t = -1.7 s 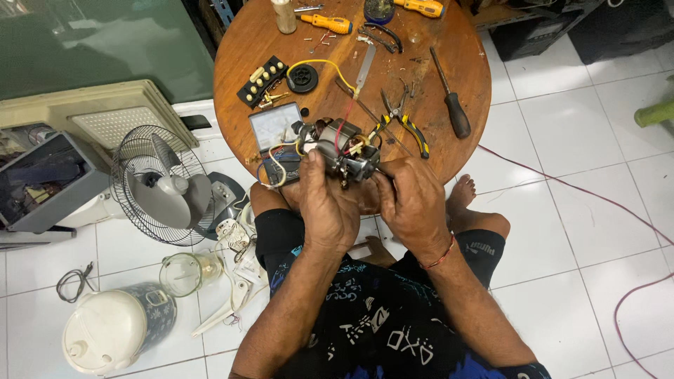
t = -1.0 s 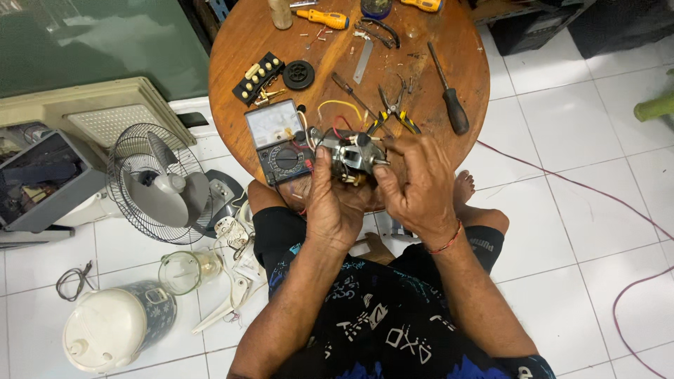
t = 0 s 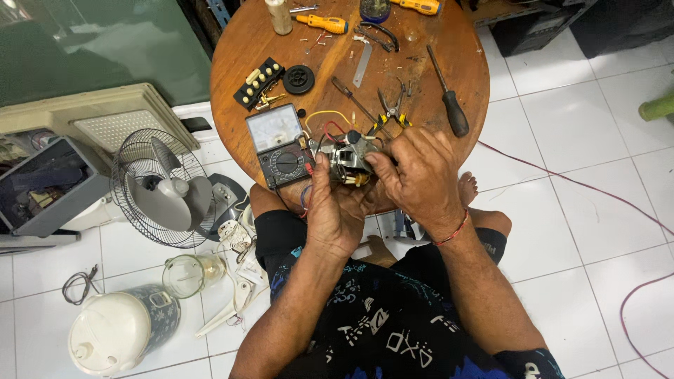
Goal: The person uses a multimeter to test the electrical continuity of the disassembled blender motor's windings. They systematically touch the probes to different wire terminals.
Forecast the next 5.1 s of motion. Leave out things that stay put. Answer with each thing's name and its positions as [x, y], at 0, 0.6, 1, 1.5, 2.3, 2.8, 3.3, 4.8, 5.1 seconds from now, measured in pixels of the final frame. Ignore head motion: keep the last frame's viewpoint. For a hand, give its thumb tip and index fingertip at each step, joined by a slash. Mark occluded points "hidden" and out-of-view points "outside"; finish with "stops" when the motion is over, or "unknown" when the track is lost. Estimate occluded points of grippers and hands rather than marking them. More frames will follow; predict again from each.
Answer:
metal blender motor with colored wires: [347, 158] [341, 159] [332, 166] [331, 167] [357, 161] [365, 174] [361, 179] [357, 166] [357, 168]
left hand: [314, 148]/[348, 161] [306, 151]/[343, 157] [302, 156]/[356, 158] [305, 165]/[356, 168] [323, 161]/[358, 178] [371, 208]/[332, 169] [381, 197]/[344, 164] [370, 188]/[342, 155] [371, 189]/[343, 154]
right hand: [369, 152]/[390, 158] [382, 173]/[381, 158] [366, 175]/[368, 160] [398, 158]/[397, 152] [356, 186]/[366, 137] [378, 182]/[387, 142] [381, 185]/[383, 144] [390, 158]/[384, 149] [389, 172]/[386, 161]

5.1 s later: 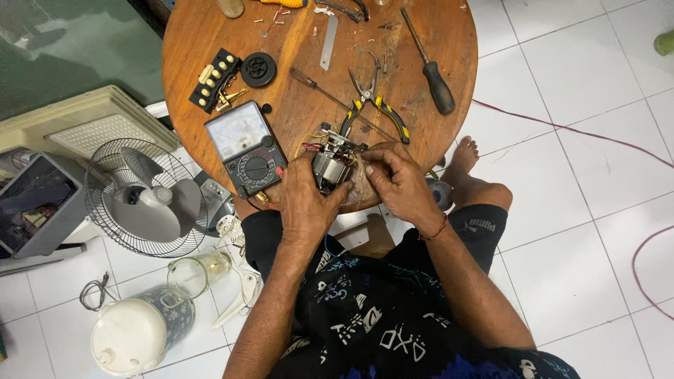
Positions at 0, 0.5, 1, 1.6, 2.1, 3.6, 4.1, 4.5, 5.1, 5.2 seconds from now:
metal blender motor with colored wires: [333, 165] [329, 166] [327, 164] [329, 164] [329, 164] [309, 186] [296, 199] [273, 211] [281, 209] [282, 206]
left hand: [350, 188]/[315, 152] [349, 190]/[303, 151] [341, 190]/[301, 153] [342, 190]/[304, 154] [345, 186]/[303, 152] [280, 182]/[317, 166] [253, 194]/[329, 196] [253, 262]/[302, 231] [263, 220]/[307, 215] [266, 217]/[309, 215]
right hand: [368, 166]/[364, 153] [358, 151]/[355, 145] [350, 153]/[344, 147] [359, 149]/[355, 146] [357, 149]/[353, 149] [358, 190]/[352, 170] [374, 170]/[361, 163] [371, 184]/[369, 180] [393, 190]/[387, 160] [395, 192]/[389, 161]

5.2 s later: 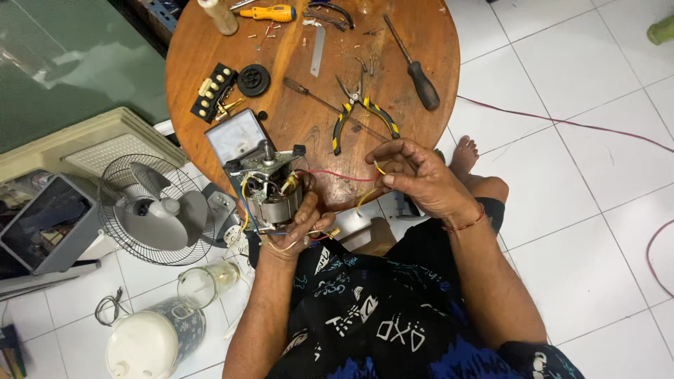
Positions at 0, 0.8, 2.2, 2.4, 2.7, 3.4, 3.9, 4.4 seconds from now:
metal blender motor with colored wires: [271, 193] [272, 188] [269, 188] [280, 186] [286, 175] [312, 175] [319, 170] [326, 170]
left hand: [256, 203]/[297, 200] [269, 199]/[301, 188] [255, 211]/[299, 189] [249, 216]/[308, 185] [253, 189]/[312, 163] [309, 185]/[302, 170] [334, 175]/[307, 172] [340, 178]/[310, 175]
right hand: [382, 181]/[375, 152] [396, 158]/[386, 147] [391, 196]/[385, 183] [397, 191]/[391, 180] [411, 193]/[408, 179] [406, 221]/[397, 201] [395, 203]/[389, 197] [368, 201]/[363, 195]

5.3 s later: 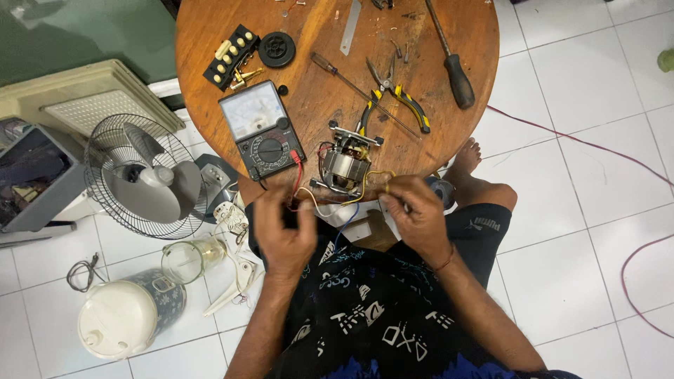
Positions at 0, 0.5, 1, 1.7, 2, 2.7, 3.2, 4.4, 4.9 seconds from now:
red multimeter probe with lead: hidden hidden hidden hidden [482, 283] [451, 275] [403, 295] [339, 237] [379, 258]
black multimeter probe with lead: hidden hidden hidden hidden [503, 295] [483, 298] [427, 326] [418, 241] [417, 246]
left hand: [307, 201]/[288, 184] [293, 203]/[293, 204] [272, 233]/[277, 229] [238, 204]/[247, 203] [235, 195]/[244, 198] [280, 241]/[271, 231] [388, 302]/[397, 281] [334, 245]/[337, 228] [361, 267]/[367, 252]
right hand: [383, 192]/[383, 191] [432, 176]/[429, 173] [396, 223]/[397, 213] [396, 260]/[395, 257] [478, 268]/[476, 255] [462, 277]/[450, 270] [430, 332]/[401, 282] [396, 228]/[389, 220] [398, 252]/[386, 246]

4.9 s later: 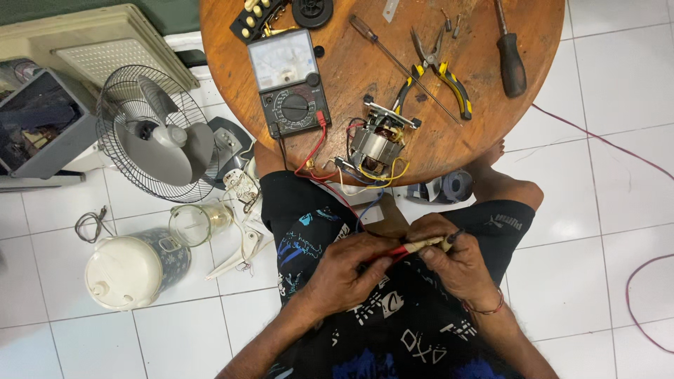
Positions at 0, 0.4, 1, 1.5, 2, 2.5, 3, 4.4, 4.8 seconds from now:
red multimeter probe with lead: [406, 248] [439, 245] [427, 211] [446, 172] [436, 178] [432, 182] [399, 182] [435, 192] [433, 191]
black multimeter probe with lead: [449, 241] [465, 225] [464, 193] [494, 178] [483, 188] [477, 191] [517, 182] [407, 72] [414, 68]
left hand: [388, 257]/[395, 241] [328, 193]/[329, 180] [363, 177]/[362, 169] [366, 180]/[370, 170] [370, 182]/[373, 175] [372, 189]/[375, 186] [352, 184]/[356, 183] [381, 179]/[389, 174] [382, 177]/[390, 173]
right hand: [427, 244]/[414, 237] [436, 223]/[446, 213] [441, 196]/[440, 185] [474, 181]/[462, 167] [454, 176]/[447, 178] [466, 188]/[460, 165] [518, 172]/[476, 171] [391, 75]/[398, 85] [400, 67]/[404, 79]

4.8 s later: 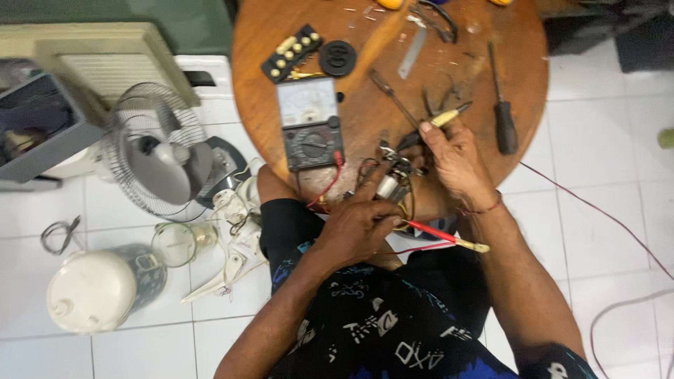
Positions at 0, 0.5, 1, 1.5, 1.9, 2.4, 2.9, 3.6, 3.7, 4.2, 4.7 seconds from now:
metal blender motor with colored wires: [391, 182] [392, 186] [392, 185] [394, 185] [391, 182] [382, 180] [376, 178] [402, 179] [404, 180] [377, 154] [373, 157]
red multimeter probe with lead: [444, 236] [448, 240] [449, 242] [446, 243] [436, 213] [423, 212] [416, 213] [427, 199] [429, 194] [420, 177] [420, 184]
black multimeter probe with lead: [432, 125] [429, 130] [431, 131] [444, 131] [519, 182] [456, 211] [407, 189] [435, 190] [433, 185] [458, 171] [482, 159]
left hand: [398, 219]/[405, 216] [402, 221]/[408, 219] [402, 223]/[407, 221] [401, 220]/[408, 217] [396, 208]/[401, 201] [381, 201]/[380, 197] [373, 206]/[375, 202] [380, 196]/[381, 197] [379, 198]/[381, 201] [370, 177]/[369, 181] [368, 183]/[369, 181]
right hand: [420, 123]/[421, 133] [416, 128]/[418, 135] [415, 132]/[418, 139] [431, 132]/[430, 135] [497, 177]/[497, 175] [425, 226]/[428, 195] [393, 186]/[390, 185] [404, 196]/[400, 196] [402, 190]/[397, 195] [405, 169]/[393, 164] [486, 146]/[452, 147]

